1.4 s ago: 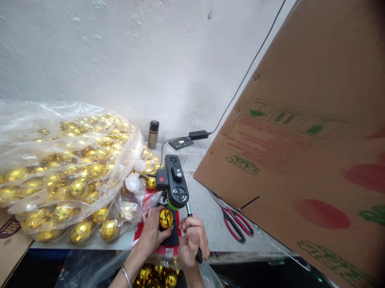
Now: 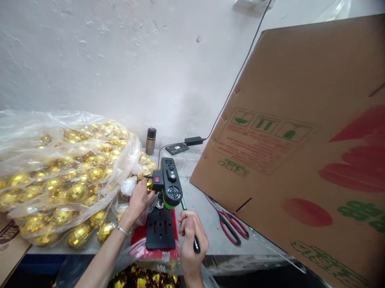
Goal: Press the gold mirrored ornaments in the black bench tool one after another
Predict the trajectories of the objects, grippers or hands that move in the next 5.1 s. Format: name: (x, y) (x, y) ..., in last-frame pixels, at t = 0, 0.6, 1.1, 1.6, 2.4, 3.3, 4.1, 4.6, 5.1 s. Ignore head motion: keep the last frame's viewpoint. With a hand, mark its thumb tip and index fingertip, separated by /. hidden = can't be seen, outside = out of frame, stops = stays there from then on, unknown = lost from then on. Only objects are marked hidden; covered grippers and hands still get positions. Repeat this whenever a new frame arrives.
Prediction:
black bench press lever: (191, 230) (195, 220) (195, 224) (188, 235) (188, 236) (187, 234) (191, 232) (189, 231) (192, 227)
gold mirrored ornament: (148, 186) (146, 221) (161, 220) (162, 222) (162, 222) (162, 222) hidden hidden hidden
left hand: (152, 190)/(152, 182) (150, 220)/(145, 211) (161, 227)/(158, 212) (163, 229)/(162, 214) (162, 231)/(162, 215) (164, 227)/(163, 212) (161, 191)/(162, 190) unknown
right hand: (189, 217)/(180, 234) (193, 203)/(184, 225) (190, 208)/(182, 226) (186, 227)/(176, 238) (186, 229)/(175, 237) (189, 226)/(178, 238) (190, 220)/(179, 231) (189, 219)/(177, 228) (191, 213)/(178, 225)

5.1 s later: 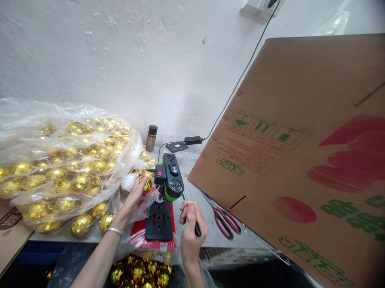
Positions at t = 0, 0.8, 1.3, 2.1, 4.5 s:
black bench press lever: (192, 218) (192, 218) (191, 220) (188, 227) (191, 220)
gold mirrored ornament: (145, 183) (156, 212) (160, 215) (161, 217) hidden
left hand: (145, 176)/(148, 177) (158, 216)/(154, 203) (165, 220)/(161, 207) (164, 221)/(161, 209) (146, 257)/(158, 247)
right hand: (192, 205)/(179, 216) (190, 206)/(180, 217) (189, 208)/(179, 218) (187, 222)/(176, 231) (189, 208)/(180, 225)

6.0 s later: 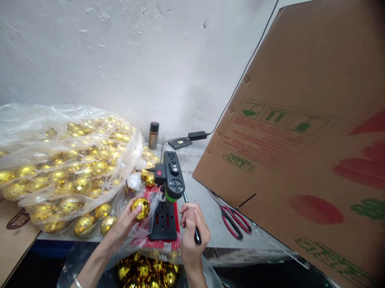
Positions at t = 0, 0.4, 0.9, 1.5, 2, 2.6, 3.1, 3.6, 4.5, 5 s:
gold mirrored ornament: (141, 209) (155, 220) (152, 206) (162, 212) (164, 215) (165, 216) (165, 216) (165, 216) (162, 254) hidden
left hand: (142, 204)/(143, 198) (153, 212)/(155, 206) (156, 207)/(153, 197) (164, 220)/(163, 204) (167, 224)/(166, 207) (166, 226)/(166, 208) (167, 225)/(166, 208) (167, 225)/(166, 208) (158, 257)/(163, 240) (156, 181)/(159, 176)
right hand: (190, 210)/(181, 224) (191, 211)/(180, 222) (190, 211)/(180, 225) (191, 211)/(179, 221) (188, 218)/(178, 229) (188, 222)/(179, 233) (189, 221)/(180, 233) (188, 222)/(180, 233) (192, 212)/(183, 228) (190, 214)/(182, 229)

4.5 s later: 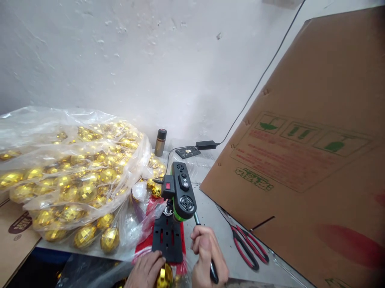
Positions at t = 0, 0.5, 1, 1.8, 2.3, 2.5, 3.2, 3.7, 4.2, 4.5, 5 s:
gold mirrored ornament: (157, 190) (158, 190) (153, 191) (166, 231) (169, 230) (170, 230) (170, 230) (170, 231) (170, 231) (171, 263) hidden
left hand: (159, 279)/(165, 259) (161, 191)/(164, 186) (163, 189)/(159, 188) (167, 232)/(164, 217) (171, 238)/(168, 221) (171, 239)/(168, 222) (170, 240)/(168, 223) (170, 239)/(169, 222) (171, 237)/(169, 220) (168, 256)/(163, 225) (149, 195)/(146, 197)
right hand: (203, 236)/(193, 255) (201, 237)/(191, 256) (201, 237)/(191, 255) (202, 230)/(191, 245) (201, 240)/(188, 253) (198, 246)/(187, 259) (200, 247)/(188, 260) (199, 247)/(187, 258) (201, 239)/(187, 249) (205, 230)/(191, 244) (200, 237)/(188, 252)

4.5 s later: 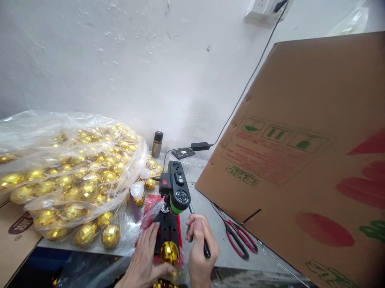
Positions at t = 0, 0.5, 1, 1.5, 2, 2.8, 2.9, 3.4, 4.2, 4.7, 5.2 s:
black bench press lever: (200, 234) (196, 236) (197, 237) (198, 237) (198, 237) (195, 243) (195, 243) (195, 244) (201, 233) (197, 239) (200, 231)
gold mirrored ornament: (139, 198) (137, 201) (149, 209) (161, 224) (165, 224) (167, 226) (167, 227) (167, 227) (166, 248) hidden hidden
left hand: (166, 250)/(161, 222) (147, 194)/(144, 197) (149, 203)/(149, 199) (164, 229)/(160, 215) (166, 230)/(164, 215) (168, 236)/(167, 220) (168, 236)/(167, 220) (169, 236)/(168, 220) (168, 261)/(164, 232) unknown
right hand: (199, 218)/(187, 232) (195, 225)/(185, 239) (196, 225)/(185, 241) (195, 224)/(185, 236) (195, 225)/(185, 238) (194, 235)/(183, 247) (195, 236)/(183, 248) (193, 237)/(183, 250) (199, 220)/(188, 236) (194, 228)/(182, 243) (199, 217)/(189, 236)

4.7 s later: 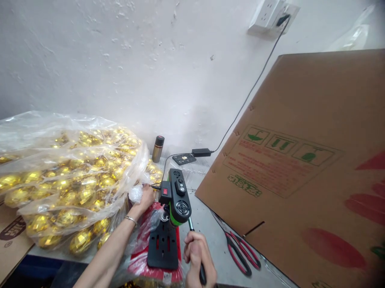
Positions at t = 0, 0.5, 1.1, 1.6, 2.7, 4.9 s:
black bench press lever: (197, 254) (201, 246) (202, 248) (202, 249) (195, 257) (198, 252)
right hand: (194, 241)/(181, 257) (200, 231)/(189, 251) (199, 230)/(189, 249) (199, 234)/(189, 252) (195, 250)/(182, 262) (196, 239)/(185, 258)

